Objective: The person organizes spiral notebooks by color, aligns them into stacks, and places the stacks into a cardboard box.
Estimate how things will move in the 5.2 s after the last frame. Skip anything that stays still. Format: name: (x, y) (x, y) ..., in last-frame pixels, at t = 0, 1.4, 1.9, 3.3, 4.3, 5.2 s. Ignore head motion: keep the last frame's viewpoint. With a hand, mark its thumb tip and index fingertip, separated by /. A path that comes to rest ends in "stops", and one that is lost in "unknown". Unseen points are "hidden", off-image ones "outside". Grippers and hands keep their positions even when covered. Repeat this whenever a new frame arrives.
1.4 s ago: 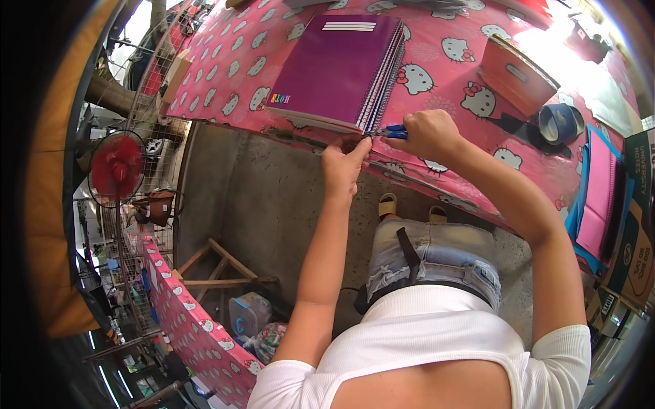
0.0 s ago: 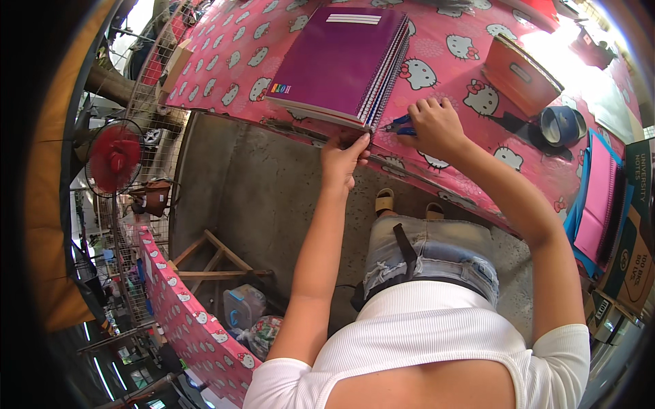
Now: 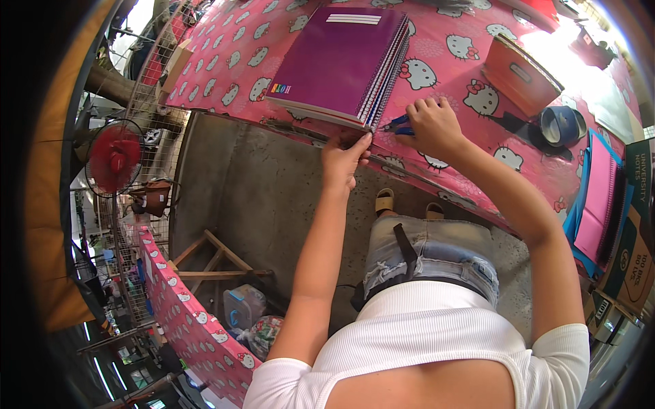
blue-handled cutting pliers: (400, 126) (392, 129) (390, 129) (455, 116) (402, 127) (401, 126)
left hand: (368, 135)/(362, 136) (368, 140)/(356, 138) (372, 144)/(356, 142) outside (391, 77)/(396, 54) (383, 88)/(400, 70)
right hand: (397, 134)/(414, 114) (393, 140)/(409, 113) (395, 141)/(406, 116) (462, 102)/(437, 119) (401, 139)/(405, 116) (395, 135)/(401, 116)

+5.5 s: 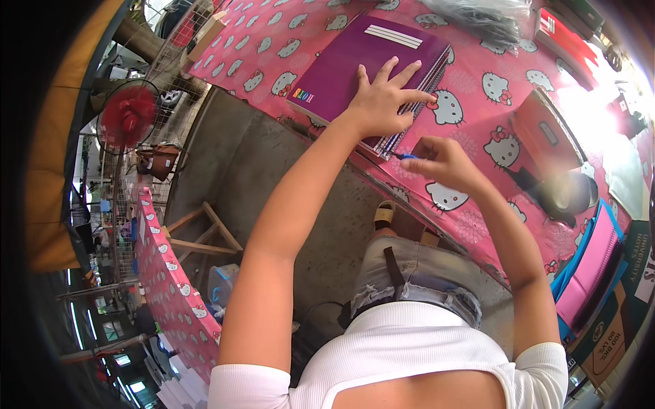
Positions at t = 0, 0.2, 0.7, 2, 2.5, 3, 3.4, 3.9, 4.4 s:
blue-handled cutting pliers: (408, 157) (410, 159) (418, 165) (421, 158) (417, 169) (412, 159) (421, 156) (417, 158) (423, 171)
right hand: (405, 161)/(418, 162) (406, 165)/(417, 158) (406, 154)/(418, 160) (419, 165)/(425, 144) (413, 159)/(422, 156) (411, 168)/(420, 151) (419, 168)/(425, 147) (416, 168)/(419, 147) (406, 156)/(424, 166)

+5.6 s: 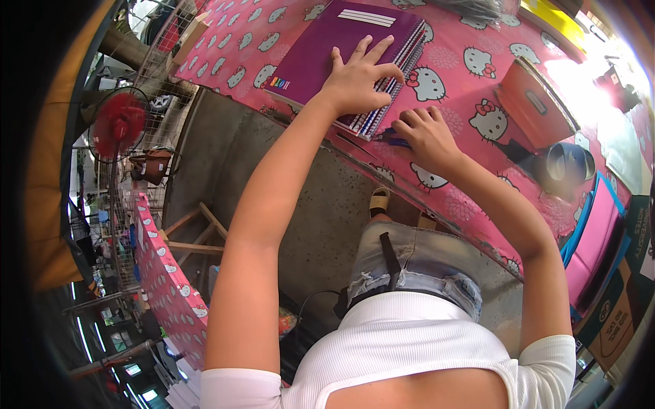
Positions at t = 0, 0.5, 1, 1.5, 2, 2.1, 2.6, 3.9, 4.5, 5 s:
stack of spiral notebooks with purple cover: (346, 65) (346, 65) (346, 65) (346, 65) (357, 68) (355, 62) (370, 76) (352, 64) (340, 64) (336, 61)
blue-handled cutting pliers: (395, 137) (395, 138) (392, 138) (433, 144) (439, 149) (439, 149) (439, 149) (439, 149) (429, 141) (383, 116)
right hand: (397, 148)/(398, 126) (392, 144)/(405, 129) (390, 146)/(402, 134) (424, 151)/(443, 120) (427, 82)/(402, 85) (430, 63)/(403, 71) (443, 25)/(426, 40) (440, 120)/(450, 93) (435, 154)/(431, 127) (384, 131)/(382, 106)

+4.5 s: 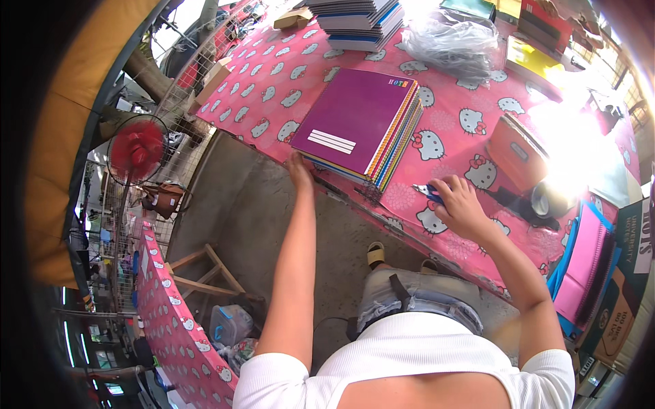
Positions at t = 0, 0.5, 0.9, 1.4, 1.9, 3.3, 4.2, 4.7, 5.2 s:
blue-handled cutting pliers: (433, 193) (396, 173) (395, 170) (393, 171) (396, 174) (397, 178) (397, 182) (405, 182) (400, 185)
left hand: (291, 150)/(297, 148) (370, 186)/(358, 184) (372, 184)/(364, 182) (372, 179)/(364, 182) (371, 181)/(359, 178) (373, 185)/(358, 180) (373, 188)/(364, 184) stops
right hand: (438, 204)/(435, 181) (396, 186)/(395, 165) (394, 183)/(391, 161) (388, 187)/(416, 171) (390, 186)/(411, 160) (390, 190)/(410, 168) (389, 192)/(415, 185) (399, 193)/(419, 171) (392, 195)/(418, 186)

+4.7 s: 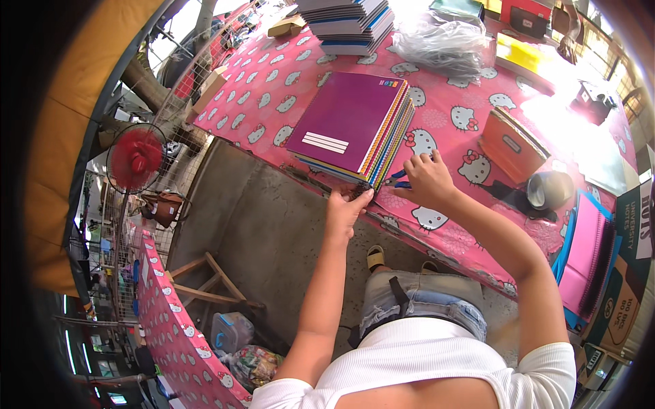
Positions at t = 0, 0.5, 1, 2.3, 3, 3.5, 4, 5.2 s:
blue-handled cutting pliers: (399, 180) (394, 183) (395, 181) (392, 189) (394, 191) (389, 189) (391, 189) (442, 163)
left hand: (369, 190)/(356, 186) (370, 189)/(357, 186) (373, 192)/(359, 185) (370, 193)/(365, 190) (369, 195)/(358, 190) (370, 196)/(357, 190) (372, 199)/(360, 196) (416, 20)/(412, 20)
right hand: (393, 191)/(412, 169) (386, 193)/(412, 184) (390, 192)/(408, 168) (387, 201)/(410, 189) (390, 202)/(415, 194) (389, 203)/(406, 184) (390, 200)/(405, 174) (449, 146)/(424, 158)

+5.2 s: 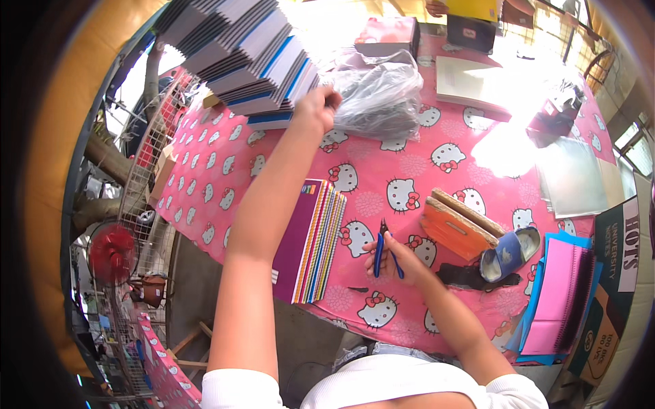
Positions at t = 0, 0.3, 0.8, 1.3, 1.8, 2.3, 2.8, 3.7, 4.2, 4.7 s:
blue-handled cutting pliers: (384, 251) (381, 253) (344, 293) (329, 289) (334, 290) (332, 291) (333, 292) (346, 297) (339, 288) (340, 287)
left hand: (330, 83)/(327, 84) (350, 83)/(333, 80) (329, 248)/(321, 216) (327, 243)/(329, 220) (323, 249)/(327, 241) (321, 255)/(329, 241) (319, 255)/(327, 243) (321, 260)/(328, 246) stops
right hand: (389, 231)/(365, 249) (383, 236)/(363, 254) (342, 303)/(340, 284) (326, 295)/(330, 282) (330, 295)/(331, 278) (332, 298)/(332, 281) (334, 298)/(332, 282) (332, 291)/(343, 286) (342, 295)/(338, 280) (341, 294)/(337, 281)

